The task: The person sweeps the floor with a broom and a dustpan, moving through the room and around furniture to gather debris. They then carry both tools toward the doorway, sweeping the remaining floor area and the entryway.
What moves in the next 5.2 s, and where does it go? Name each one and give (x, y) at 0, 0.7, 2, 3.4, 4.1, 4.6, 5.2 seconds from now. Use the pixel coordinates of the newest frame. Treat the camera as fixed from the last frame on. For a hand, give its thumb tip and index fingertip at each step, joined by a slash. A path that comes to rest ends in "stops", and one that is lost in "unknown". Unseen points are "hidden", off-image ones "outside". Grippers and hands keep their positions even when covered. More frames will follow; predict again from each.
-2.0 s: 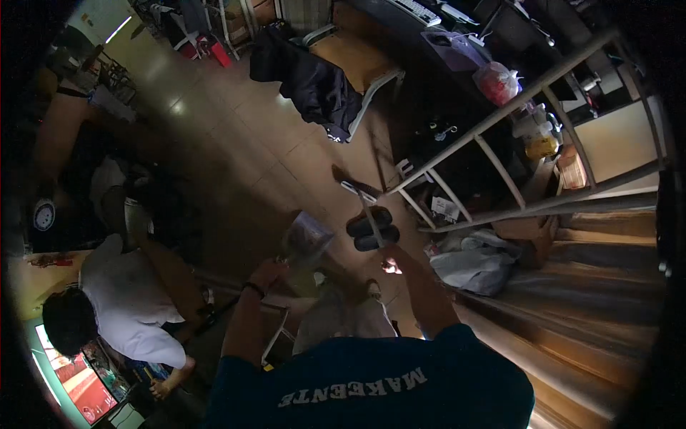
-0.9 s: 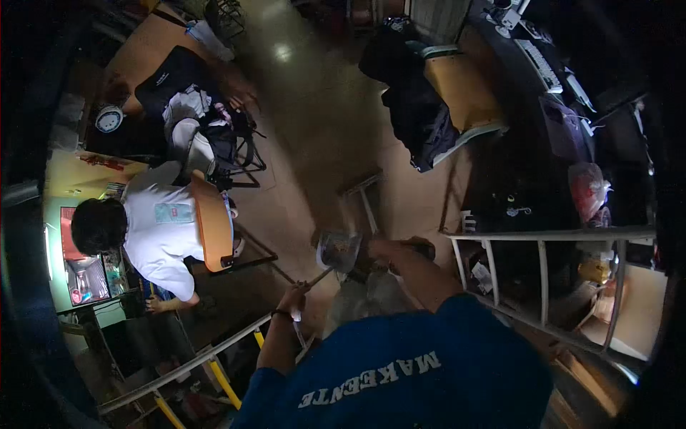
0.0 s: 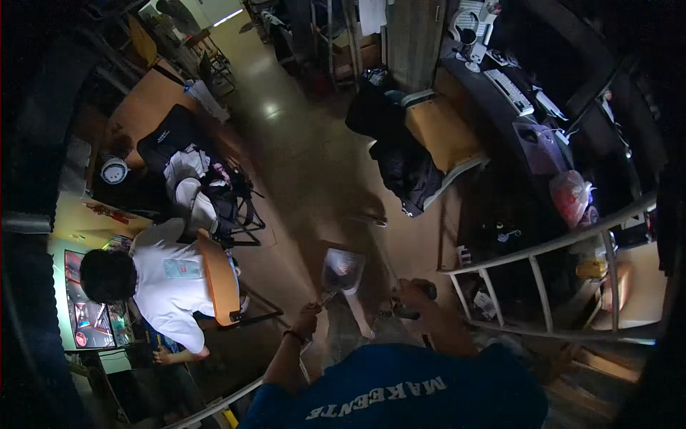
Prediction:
broom with pale handle: (383, 251) (338, 268) (365, 145) (308, 129) (294, 102) (326, 67) (336, 70)
grey long-handled dustpan: (342, 271) (321, 253) (336, 155) (282, 137) (279, 120) (296, 83) (304, 68)
left hand: (319, 310)/(318, 311) (321, 280)/(323, 271) (323, 174)/(325, 179) (263, 162)/(267, 159) (263, 140)/(268, 139) (284, 98)/(287, 104) (288, 75)/(288, 80)
right hand: (395, 296)/(391, 292) (362, 290)/(357, 291) (373, 179)/(376, 182) (304, 154)/(307, 153) (313, 115)/(319, 117) (340, 82)/(343, 82) (345, 83)/(345, 80)

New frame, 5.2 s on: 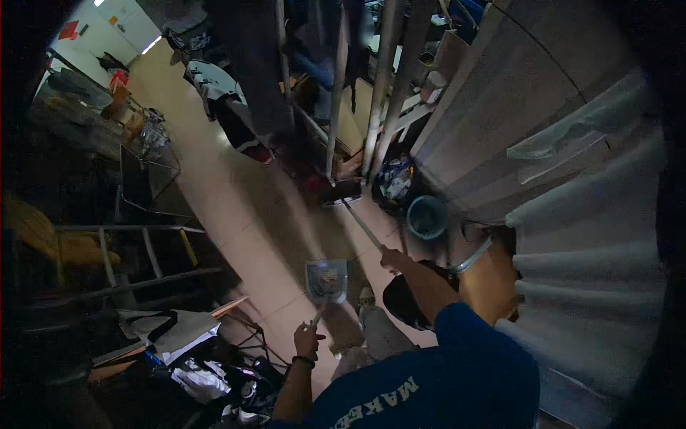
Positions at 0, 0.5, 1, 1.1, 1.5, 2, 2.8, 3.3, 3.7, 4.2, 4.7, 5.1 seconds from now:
broom with pale handle: (360, 223) (355, 297) (370, 270) (364, 252) (350, 293) (358, 308) (293, 272) (299, 320) (247, 289) (220, 212) (240, 209) (254, 233)
grey long-handled dustpan: (327, 282) (324, 286) (322, 295) (323, 295) (325, 290) (326, 307) (278, 318) (261, 322) (261, 308) (227, 273) (226, 257) (225, 257)
left hand: (314, 325)/(314, 327) (323, 322)/(322, 327) (319, 325)/(318, 329) (316, 328)/(312, 329) (324, 324)/(312, 319) (313, 334)/(312, 333) (266, 353)/(272, 354) (261, 347)/(266, 348) (255, 356)/(261, 357) (232, 321)/(241, 325) (230, 298)/(239, 302) (226, 289)/(235, 294)
right hand: (385, 263)/(380, 250) (387, 327)/(385, 314) (403, 298)/(396, 296) (377, 288)/(376, 286) (358, 327)/(357, 325) (395, 328)/(388, 319) (309, 299)/(309, 293) (336, 335)/(337, 336) (289, 315)/(292, 304) (249, 229)/(252, 227) (281, 225)/(279, 223) (300, 241)/(300, 236)

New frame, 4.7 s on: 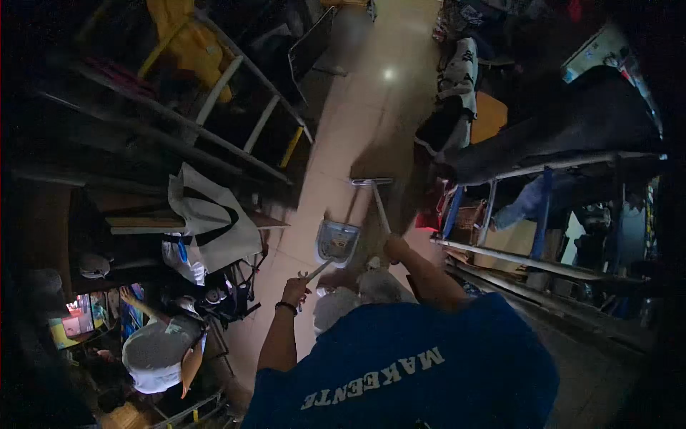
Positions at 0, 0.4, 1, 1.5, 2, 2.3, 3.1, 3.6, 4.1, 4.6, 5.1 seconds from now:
broom with pale handle: (381, 208) (368, 235) (376, 243) (398, 209) (373, 159) (350, 144) (336, 162) (360, 102) (369, 83) (360, 98) (388, 66)
grey long-handled dustpan: (338, 242) (336, 240) (336, 245) (351, 197) (321, 151) (303, 151) (298, 141) (314, 114) (337, 96) (335, 102) (356, 79)
left hand: (308, 278)/(309, 284) (310, 265)/(312, 274) (313, 289)/(314, 291) (322, 242)/(322, 248) (305, 192)/(307, 196) (294, 186)/(297, 191) (314, 159)/(308, 168) (303, 133)/(304, 140) (320, 116)/(322, 122) (323, 122)/(326, 128) (334, 97)/(336, 104)
right hand: (393, 260)/(393, 256) (391, 286)/(394, 281) (417, 287)/(411, 282) (415, 254)/(410, 256) (389, 205)/(386, 204) (357, 178)/(360, 180) (362, 193)/(363, 191) (383, 131)/(383, 130) (382, 116)/(382, 113) (394, 105)/(395, 110) (413, 86)/(412, 96)

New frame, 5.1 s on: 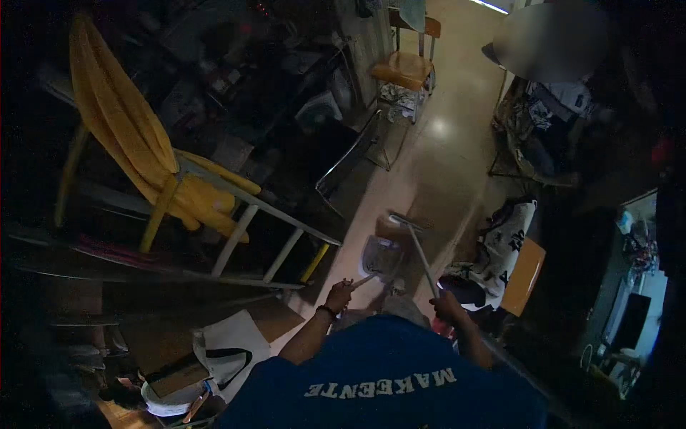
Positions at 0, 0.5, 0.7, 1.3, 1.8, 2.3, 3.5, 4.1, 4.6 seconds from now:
broom with pale handle: (420, 253) (447, 220) (436, 230) (402, 240) (426, 168) (441, 131) (511, 147) (503, 163) (477, 140)
grey long-handled dustpan: (382, 260) (400, 234) (394, 229) (373, 214) (375, 179) (393, 161) (476, 140) (482, 137) (482, 128)
left hand: (350, 287)/(353, 287) (375, 259)/(371, 252) (376, 247)/(372, 239) (363, 236)/(363, 235) (367, 193)/(361, 197) (373, 179)/(372, 185) (440, 130)/(436, 134) (460, 111)/(454, 115) (462, 109)/(456, 113)
right hand: (436, 294)/(432, 301) (436, 263)/(439, 259) (422, 265)/(423, 263) (420, 268)/(416, 271) (434, 217)/(430, 220) (443, 158)/(442, 161) (504, 163)/(501, 171) (483, 165)/(482, 167) (464, 145)/(461, 149)

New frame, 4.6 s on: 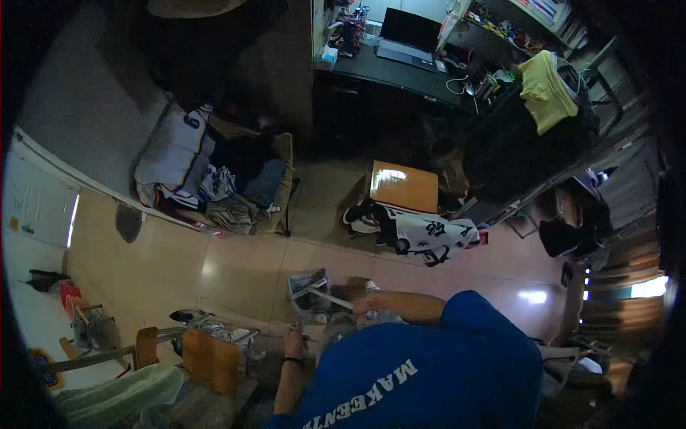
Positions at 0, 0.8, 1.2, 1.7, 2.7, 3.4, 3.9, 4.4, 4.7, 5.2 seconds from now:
broom with pale handle: (331, 298) (287, 310) (261, 314) (216, 248) (174, 264) (176, 297) (135, 248) (162, 237) (141, 235) (135, 234)
grey long-handled dustpan: (309, 293) (273, 316) (254, 319) (218, 284) (183, 298) (167, 305) (147, 266) (139, 251) (136, 251) (116, 252)
left hand: (298, 324)/(305, 329) (278, 339)/(282, 343) (272, 347)/(274, 347) (232, 313)/(234, 315) (194, 318)/(201, 320) (181, 325)/(185, 325) (153, 291)/(156, 293) (143, 264)/(148, 267) (141, 266)/(145, 268) (121, 267)/(125, 269)
right hand: (349, 314)/(355, 316) (317, 327)/(317, 324) (302, 314)/(299, 308) (244, 261)/(244, 258) (195, 259)/(195, 256) (189, 281)/(194, 282) (150, 239)/(152, 239) (175, 224)/(176, 228) (153, 217)/(158, 219) (148, 240)/(148, 237)

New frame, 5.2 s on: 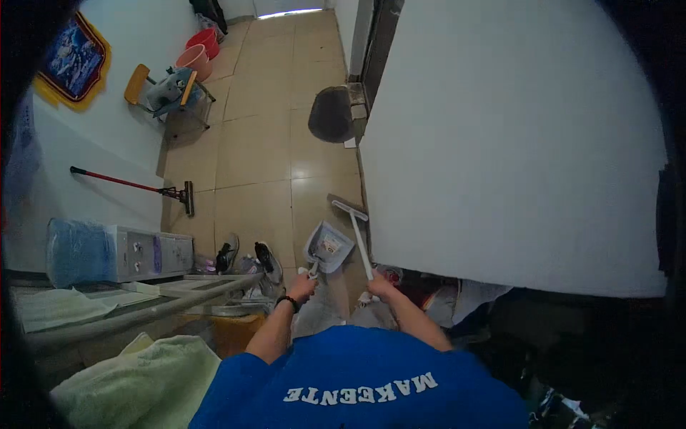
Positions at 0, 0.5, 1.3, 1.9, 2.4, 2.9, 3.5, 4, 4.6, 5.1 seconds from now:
broom with pale handle: (359, 239) (327, 251) (334, 149) (314, 109) (337, 110) (323, 101) (283, 93) (316, 43) (307, 67) (291, 45)
grey long-handled dustpan: (328, 248) (300, 226) (298, 170) (306, 145) (296, 101) (288, 93) (276, 92) (293, 74) (292, 63) (273, 61)
left hand: (316, 283)/(315, 283) (302, 254)/(303, 256) (281, 193)/(282, 197) (285, 166)/(287, 170) (270, 122)/(270, 124) (255, 103)/(256, 106) (249, 103)/(250, 107) (250, 84)/(250, 87) (263, 70)/(263, 73) (251, 71)/(252, 75)
right hand: (365, 284)/(364, 270) (363, 275)/(360, 272) (335, 178)/(335, 179) (342, 121)/(345, 123) (333, 132)/(334, 135) (317, 124)/(320, 128) (300, 105)/(300, 109) (314, 52)/(315, 57) (314, 81)/(316, 79) (304, 53)/(302, 57)

